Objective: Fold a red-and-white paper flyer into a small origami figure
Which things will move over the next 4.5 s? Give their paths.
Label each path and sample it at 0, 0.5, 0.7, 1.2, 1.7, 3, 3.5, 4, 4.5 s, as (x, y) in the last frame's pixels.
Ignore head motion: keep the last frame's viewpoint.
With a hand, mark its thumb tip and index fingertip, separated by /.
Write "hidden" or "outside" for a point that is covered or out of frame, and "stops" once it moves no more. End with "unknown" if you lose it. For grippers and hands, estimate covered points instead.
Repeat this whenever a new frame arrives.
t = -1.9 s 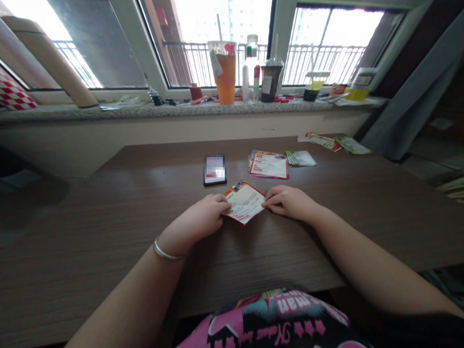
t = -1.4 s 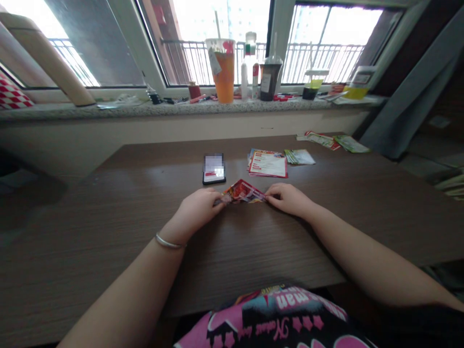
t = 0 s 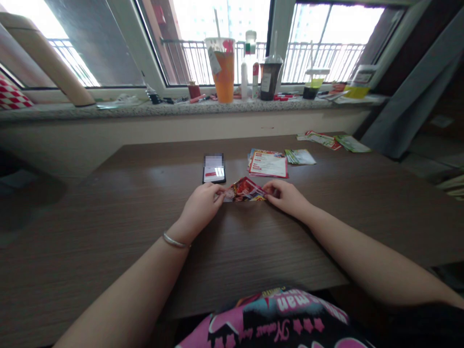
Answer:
left hand: (224, 195)/(226, 194) (230, 203)/(243, 206) (230, 209)/(244, 212) (237, 218)/(246, 214) (247, 226)/(244, 217) (234, 205)/(229, 209) (233, 204)/(228, 208) (232, 204)/(227, 208) (232, 200)/(235, 199)
right hand: (267, 196)/(263, 193) (265, 207)/(263, 207) (265, 209)/(263, 211) (262, 210)/(260, 212) (260, 205)/(259, 208) (259, 205)/(253, 207) (256, 208)/(252, 208) (256, 207)/(251, 206) (256, 204)/(250, 203)

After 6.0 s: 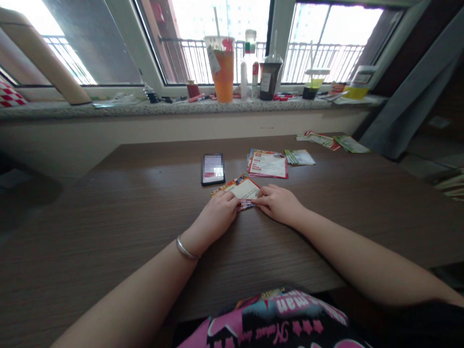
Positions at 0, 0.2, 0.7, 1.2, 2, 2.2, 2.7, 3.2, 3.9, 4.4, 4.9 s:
left hand: (241, 206)/(243, 204) (240, 209)/(251, 207) (240, 212)/(250, 209) (236, 213)/(249, 209) (221, 214)/(241, 212) (219, 215)/(240, 214) (232, 210)/(240, 210) (241, 209)/(243, 208) stops
right hand: (257, 205)/(251, 203) (256, 206)/(251, 204) (256, 206)/(251, 204) (257, 206)/(252, 205) (259, 205)/(255, 205) (259, 206)/(255, 205) (259, 207)/(253, 204) (258, 206)/(250, 204) (257, 208)/(251, 206) (266, 205)/(264, 207) (274, 203)/(272, 206)

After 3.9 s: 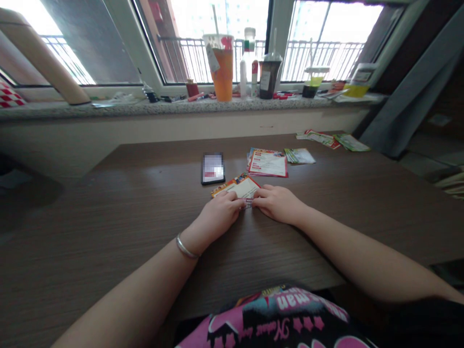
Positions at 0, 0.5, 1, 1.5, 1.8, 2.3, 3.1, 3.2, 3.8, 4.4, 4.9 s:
red-and-white paper flyer: (244, 189) (244, 191) (245, 191) (244, 191) (245, 192) (249, 200) (250, 203) (250, 202) (251, 197) (255, 196) (260, 195)
left hand: (240, 208)/(245, 207) (240, 208)/(246, 207) (238, 209)/(245, 207) (238, 209)/(244, 208) (239, 210)/(245, 210) (245, 216)/(241, 211) (238, 209)/(246, 207) (240, 209)/(246, 207) (238, 209)/(244, 199) (242, 212)/(247, 204) (247, 225)/(252, 203)
right hand: (257, 207)/(251, 205) (265, 203)/(264, 205) (273, 201)/(271, 204) (279, 200)/(276, 204) (280, 198)/(278, 200) (267, 201)/(259, 197) (265, 214)/(257, 204) (266, 216)/(257, 205) (271, 216)/(257, 206) (270, 210)/(266, 212) (268, 199)/(268, 202)

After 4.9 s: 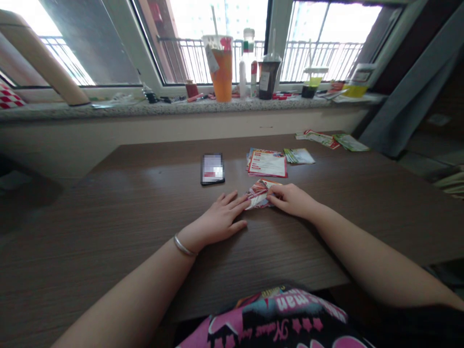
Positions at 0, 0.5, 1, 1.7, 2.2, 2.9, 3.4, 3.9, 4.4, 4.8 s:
left hand: (247, 224)/(252, 203) (253, 234)/(258, 205) unknown
right hand: (268, 198)/(268, 202) (270, 191)/(270, 193) (269, 192)/(273, 193) (271, 188)/(273, 190) (266, 206)/(264, 206) (268, 196)/(267, 199) (267, 193)/(267, 193) (267, 192)/(270, 193) (269, 191)/(270, 193) (273, 191)/(273, 189)

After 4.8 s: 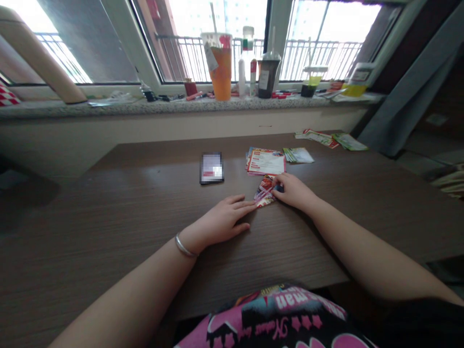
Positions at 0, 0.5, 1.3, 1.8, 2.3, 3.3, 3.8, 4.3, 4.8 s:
red-and-white paper flyer: (265, 190) (267, 181) (264, 184) (263, 184) (264, 184) (260, 191) (249, 191) stops
left hand: (248, 226)/(260, 207) (249, 226)/(261, 206) (250, 222)/(258, 210) (252, 219)/(256, 211) (249, 220)/(255, 213) (244, 214)/(251, 213) (250, 212)/(248, 211) (249, 215)/(249, 206) (249, 215)/(253, 199)
right hand: (272, 191)/(273, 188) (259, 200)/(261, 201) (258, 200)/(261, 199) (258, 200)/(260, 199) (259, 201)/(261, 200) (257, 203)/(259, 202) (253, 202)/(254, 189) (252, 202)/(254, 196) (253, 202)/(256, 189)

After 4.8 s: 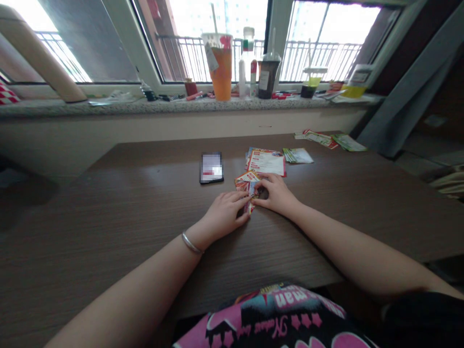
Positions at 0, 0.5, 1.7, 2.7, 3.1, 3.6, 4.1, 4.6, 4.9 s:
right hand: (253, 201)/(256, 189) (252, 209)/(254, 197) (259, 192)/(263, 188) (262, 185)/(265, 182) (262, 181)/(265, 179) (261, 187)/(263, 181) (252, 207)/(257, 186) (249, 215)/(253, 190) (254, 200)/(260, 182)

